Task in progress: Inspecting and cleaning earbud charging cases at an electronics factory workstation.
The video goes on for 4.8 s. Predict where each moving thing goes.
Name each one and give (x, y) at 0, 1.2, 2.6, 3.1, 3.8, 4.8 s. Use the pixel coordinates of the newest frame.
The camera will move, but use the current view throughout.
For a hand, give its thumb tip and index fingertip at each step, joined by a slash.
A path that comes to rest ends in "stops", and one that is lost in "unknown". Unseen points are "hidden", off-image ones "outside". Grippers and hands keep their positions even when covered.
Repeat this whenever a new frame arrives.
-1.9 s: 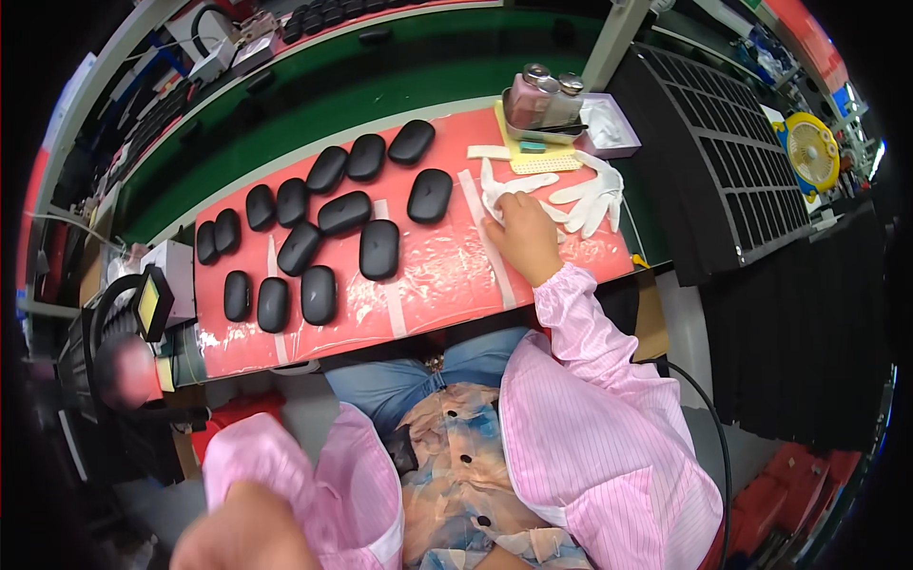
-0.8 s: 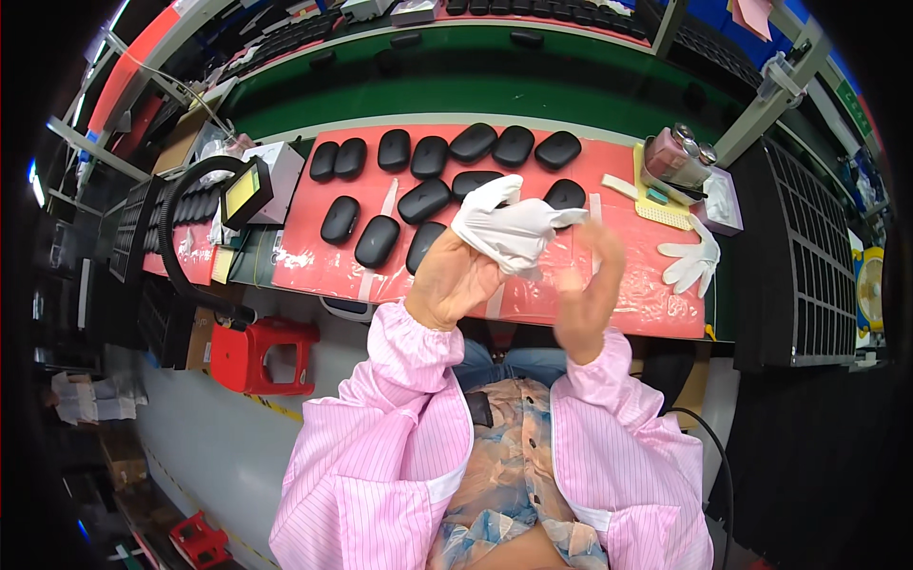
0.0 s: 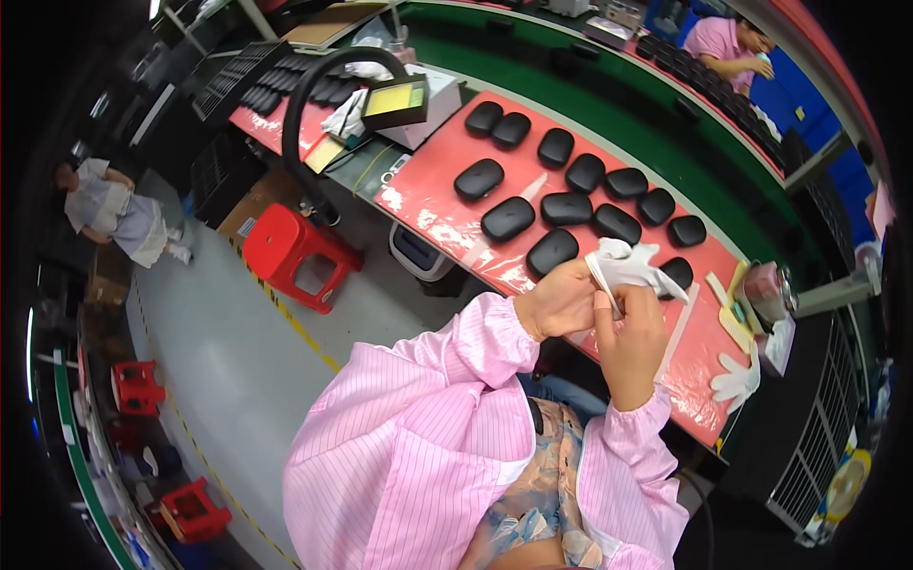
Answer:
left hand: (608, 254)/(645, 259) (627, 197)/(612, 140) (621, 90)/(586, 47) (555, 78)/(540, 64) (591, 118)/(603, 110) (491, 118)/(563, 92)
right hand: (606, 298)/(617, 296) (572, 280)/(583, 276) (517, 273)/(536, 264) (466, 321)/(482, 322) (558, 259)/(571, 253) (535, 295)/(540, 287)

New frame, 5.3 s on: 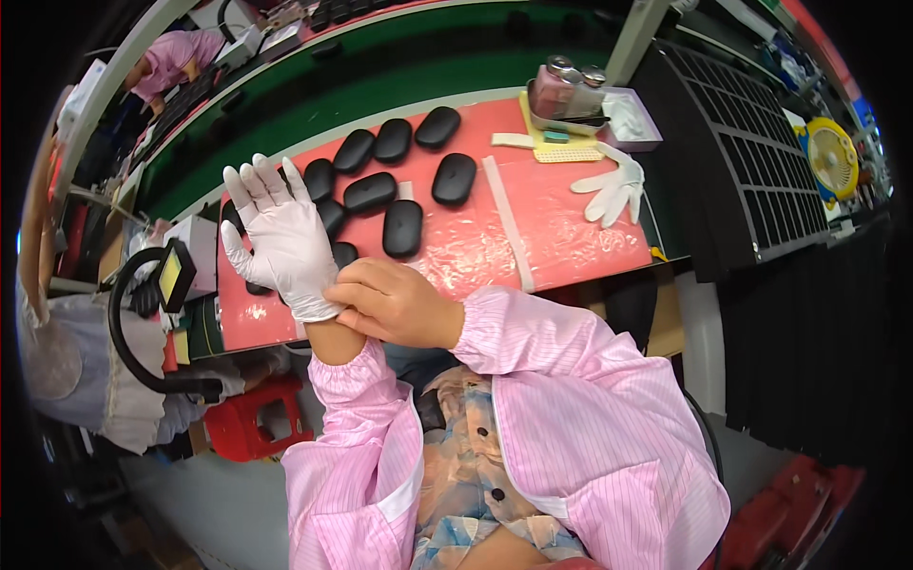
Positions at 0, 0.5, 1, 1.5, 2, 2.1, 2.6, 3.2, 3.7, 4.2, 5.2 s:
left hand: (219, 229)/(225, 175) (294, 175)/(341, 107) (640, 279)/(602, 274) (472, 267)/(461, 227) (436, 208)/(418, 224) (416, 212)/(405, 225) (414, 254)/(404, 269) (442, 262)/(431, 265) (445, 265)/(438, 267) (451, 281)/(444, 278) (344, 223)/(364, 218)
right hand: (345, 313)/(342, 295) (423, 326)/(418, 317) (602, 36)/(603, 32) (644, 174)/(660, 184) (437, 233)/(423, 206) (430, 235)/(413, 218) (413, 258)/(407, 259) (413, 224)/(398, 220) (422, 243)/(405, 240) (437, 244)/(406, 238) (454, 146)/(373, 154)

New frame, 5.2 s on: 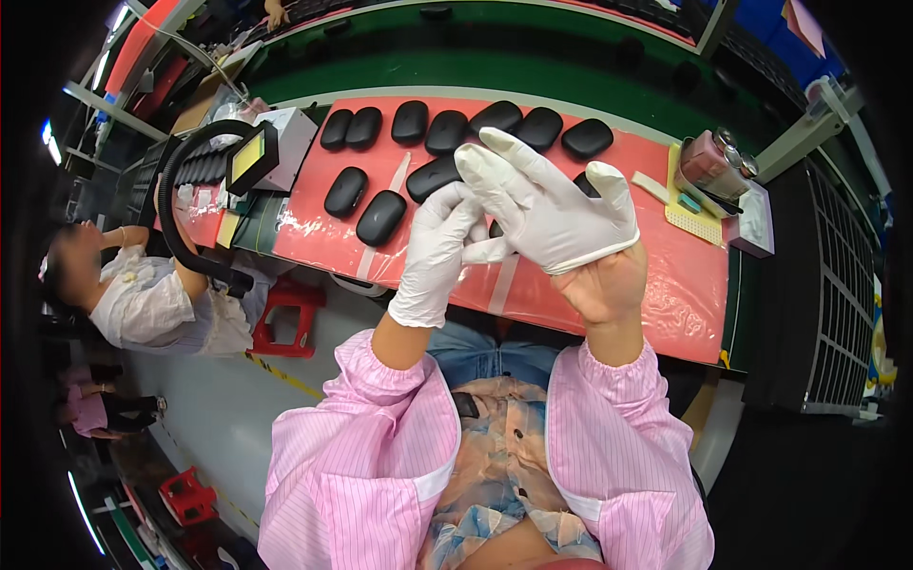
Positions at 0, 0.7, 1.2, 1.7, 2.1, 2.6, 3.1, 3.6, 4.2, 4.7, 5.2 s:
left hand: (473, 192)/(492, 196) (508, 173)/(491, 155) (579, 257)/(569, 248) (580, 290)/(563, 287) (560, 290)/(547, 276) (456, 201)/(480, 207) (473, 236)/(463, 229) (503, 253)/(491, 256) (539, 278)/(529, 275) (515, 241)/(495, 232) (534, 257)/(523, 213)
right hand: (630, 177)/(545, 140) (632, 223)/(583, 176) (556, 234)/(534, 165) (589, 130)/(520, 138) (580, 147)/(484, 158) (584, 142)/(474, 146) (456, 194)/(453, 134) (449, 194)/(429, 139) (542, 106)/(496, 98) (465, 180)/(471, 139) (513, 63)/(485, 39)

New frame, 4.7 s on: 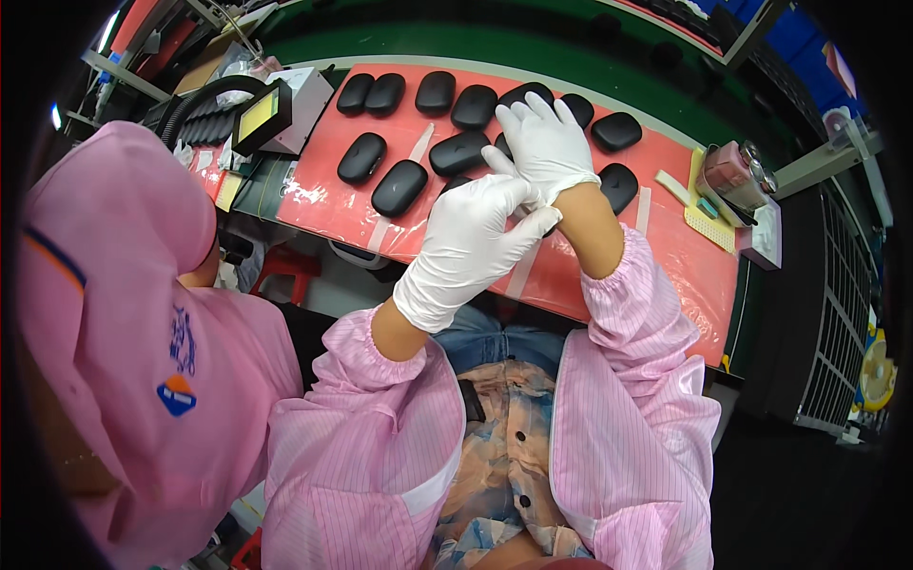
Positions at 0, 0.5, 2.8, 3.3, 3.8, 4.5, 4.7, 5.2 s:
left hand: (551, 220)/(531, 207) (572, 237)/(572, 190) (331, 7)/outside (173, 61)/(190, 58) (208, 20)/(229, 15) (432, 24)/(426, 31) (451, 53)/(465, 50) (357, 3)/(369, 10)
right hand: (494, 153)/(504, 113) (579, 40)/(542, 13) (331, 330)/(296, 258) (372, 458)/(334, 425) (410, 467)/(385, 463) (384, 237)/(391, 228) (481, 104)/(496, 101) (369, 429)/(359, 418)

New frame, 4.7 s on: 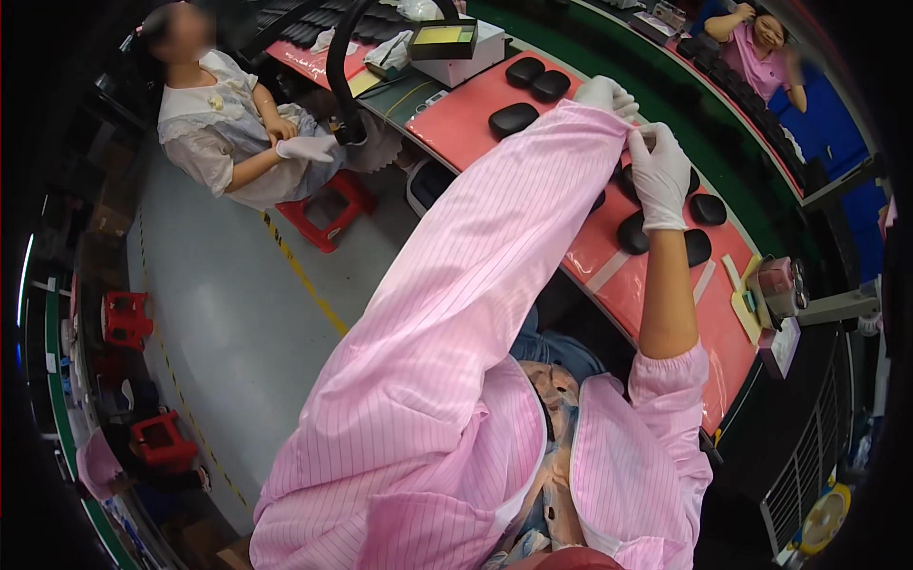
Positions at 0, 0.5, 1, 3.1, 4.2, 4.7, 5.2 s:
left hand: (611, 84)/(620, 88) (566, 6)/(570, 17) (728, 318)/(712, 285) (513, 74)/(512, 77) (527, 326)/(525, 319) (581, 292)/(582, 283) (540, 317)/(534, 303)
right hand: (630, 130)/(638, 134) (456, 327)/(459, 308) (696, 120)/(698, 131) (591, 32)/(582, 14) (681, 323)/(703, 301) (668, 345)/(692, 316) (680, 315)/(695, 292)

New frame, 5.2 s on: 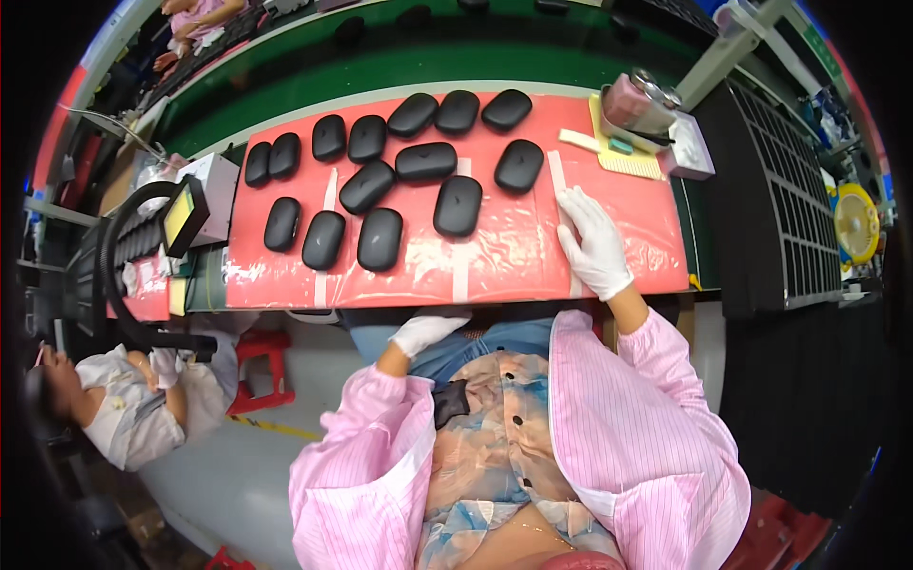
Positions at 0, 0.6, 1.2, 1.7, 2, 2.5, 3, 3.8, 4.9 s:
black earbud charging case: (282, 224) (282, 224) (282, 224) (282, 224) (282, 224) (282, 224) (282, 224) (282, 224) (253, 217)
black earbud charging case: (322, 239) (322, 239) (322, 239) (322, 239) (322, 239) (322, 239) (322, 239) (322, 239) (291, 200)
black earbud charging case: (378, 238) (378, 238) (378, 238) (378, 238) (378, 238) (378, 238) (378, 238) (378, 238) (357, 243)
black earbud charging case: hidden (406, 17) (406, 17) (385, 24) (360, 26) (314, 49) (247, 233) stops
black earbud charging case: hidden (329, 35) (329, 35) (329, 35) (318, 41) (293, 53) (223, 235) (234, 280) (225, 280)
left hand: (462, 321)/(450, 310) (516, 267)/(508, 238) (516, 105)/(497, 94) (398, 29)/(376, 20) (374, 30)/(347, 35) (313, 59)/(305, 55) (247, 238)/(243, 234) (256, 283)/(221, 278) (341, 240)/(283, 200)
right hand: (567, 227)/(564, 194) (663, 117)/(660, 107) (579, 144)/(570, 118) (578, 170)/(567, 164) (587, 176)/(576, 171) (585, 164)/(573, 158) (582, 154)/(566, 140) (586, 150)/(569, 138) (377, 271)/(353, 225)

